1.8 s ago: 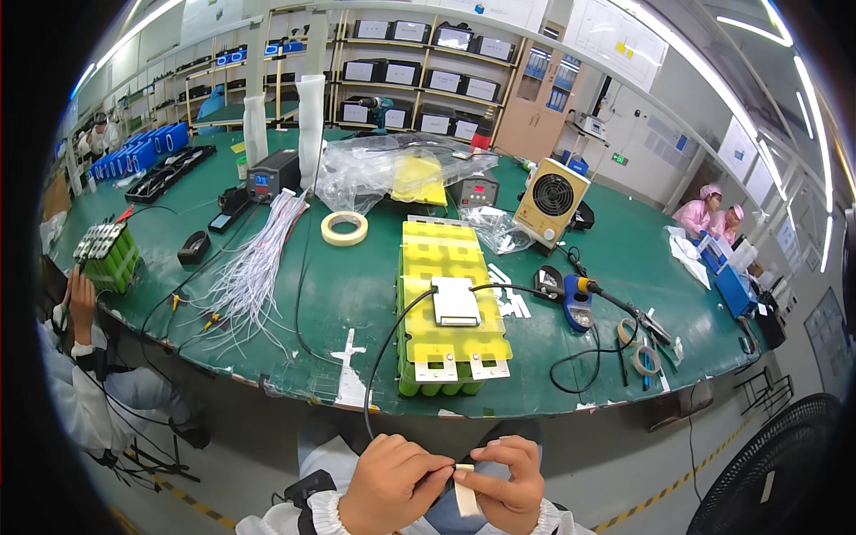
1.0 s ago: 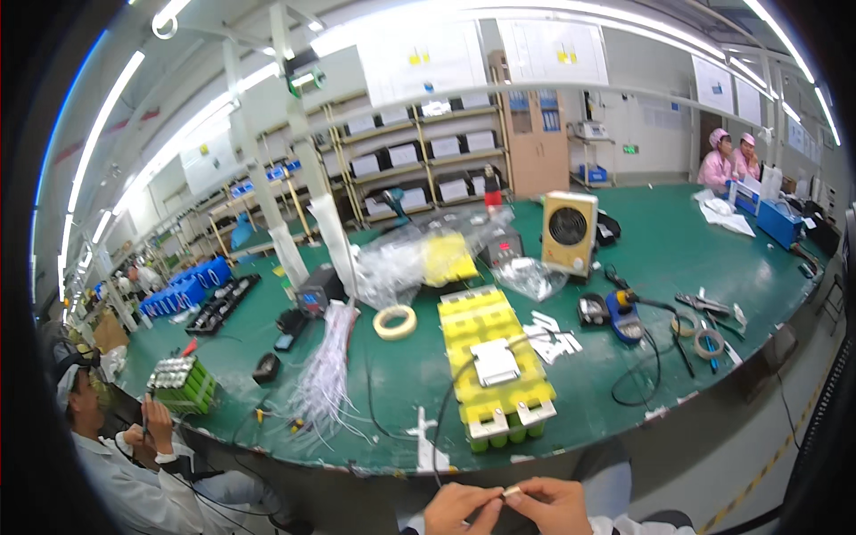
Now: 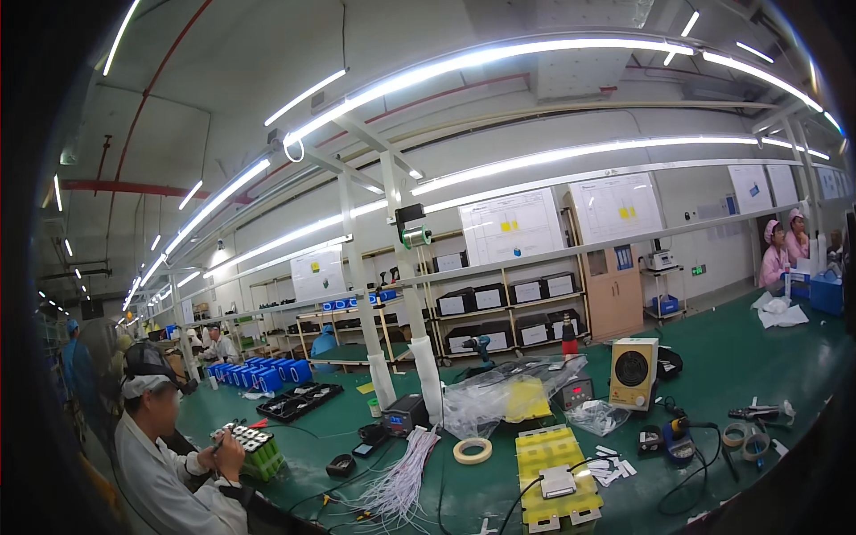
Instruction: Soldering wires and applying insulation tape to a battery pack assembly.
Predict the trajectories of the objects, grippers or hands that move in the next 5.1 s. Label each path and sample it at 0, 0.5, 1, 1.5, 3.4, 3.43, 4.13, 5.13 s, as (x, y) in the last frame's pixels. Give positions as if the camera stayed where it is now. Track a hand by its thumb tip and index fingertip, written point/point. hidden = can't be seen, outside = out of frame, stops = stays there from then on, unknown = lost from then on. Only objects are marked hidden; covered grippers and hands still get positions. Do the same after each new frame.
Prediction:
thick black battery cable: (508, 511) (516, 523) (493, 533) outside outside outside (504, 531) (507, 532)

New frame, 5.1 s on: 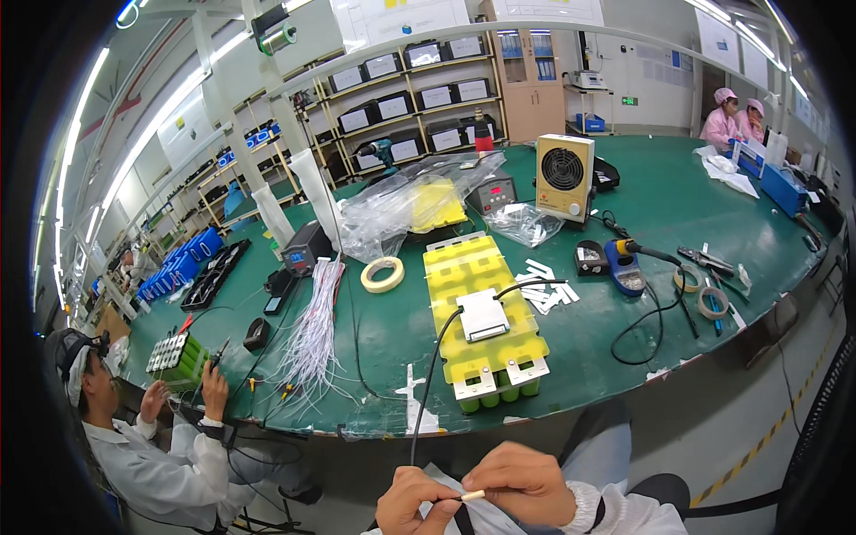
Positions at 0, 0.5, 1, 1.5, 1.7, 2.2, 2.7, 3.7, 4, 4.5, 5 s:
strip of masking tape: (472, 496) (472, 498) (477, 494) (460, 496) (453, 504) hidden hidden (504, 470) (475, 493) (457, 499) (471, 481)
thick black battery cable: (424, 399) (415, 394) (413, 395) (424, 394) (430, 396) (436, 399) (434, 395) (455, 402) (454, 400) (453, 396) (443, 393)
left hand: (465, 496)/(451, 496) (467, 495)/(453, 493) (463, 491)/(451, 492) (450, 495)/(443, 489) (445, 496)/(444, 494) (438, 518)/(442, 512) (429, 503)/(437, 503) (483, 495)/(479, 487) (464, 492)/(474, 485) (455, 492)/(462, 488) (459, 487)/(453, 480)
right hand: (476, 498)/(468, 481) (472, 505)/(472, 495) (482, 504)/(476, 486) (471, 505)/(467, 487) (447, 518)/(441, 498) (431, 527)/(422, 513) outside/(419, 491) (504, 486)/(477, 474) (464, 500)/(445, 489) (449, 503)/(445, 499) (466, 495)/(443, 473)

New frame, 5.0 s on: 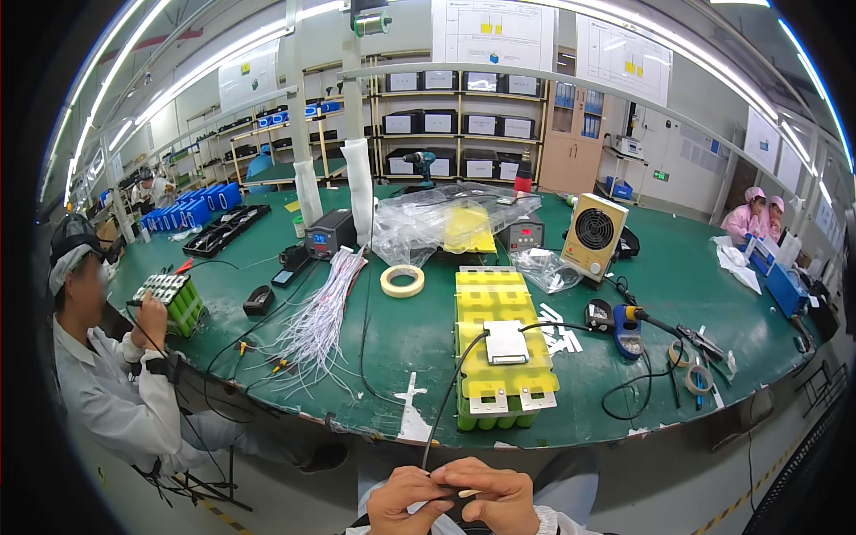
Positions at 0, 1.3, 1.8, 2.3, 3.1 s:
thin black wire: (364, 341) (364, 341) (364, 341) (344, 313) (379, 285)
left hand: (447, 500)/(443, 491) (448, 511)/(438, 497) (374, 400)/(379, 389) (340, 294)/(343, 300) (424, 290)/(418, 290)
right hand: (461, 507)/(441, 482) (443, 517)/(443, 507) (425, 527)/(415, 510) (550, 461)/(553, 450) (584, 420)/(587, 414)

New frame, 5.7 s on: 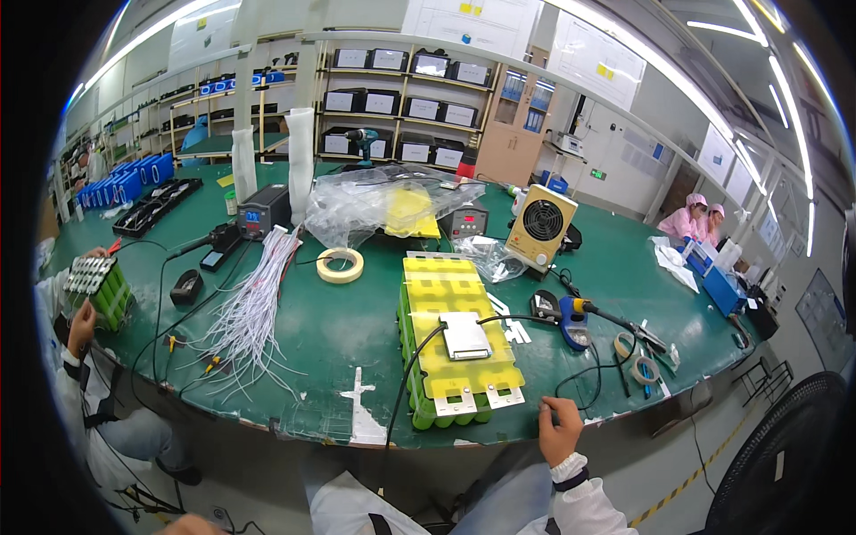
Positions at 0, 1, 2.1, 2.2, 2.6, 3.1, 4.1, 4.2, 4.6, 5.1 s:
right hand: (546, 408)/(546, 403) (505, 385)/(505, 377) (613, 440)/(614, 442) (601, 462)/(600, 470) (571, 499)/(586, 481) (516, 487)/(530, 472) (516, 479)/(536, 460) (505, 477)/(515, 460) (509, 469)/(517, 462) (515, 458)/(519, 445)

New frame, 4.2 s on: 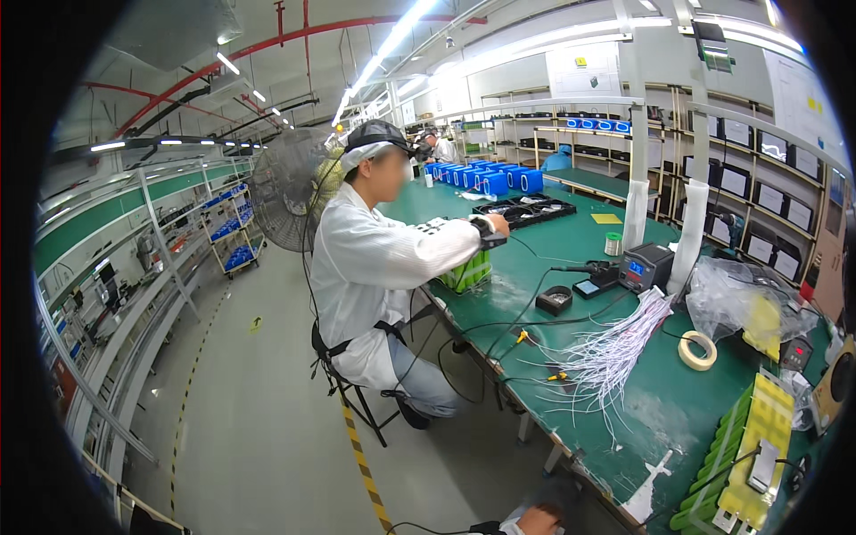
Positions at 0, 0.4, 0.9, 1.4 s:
left hand: (553, 528)/(560, 520) (550, 523)/(556, 512) (547, 520)/(550, 511) (544, 513)/(545, 504)

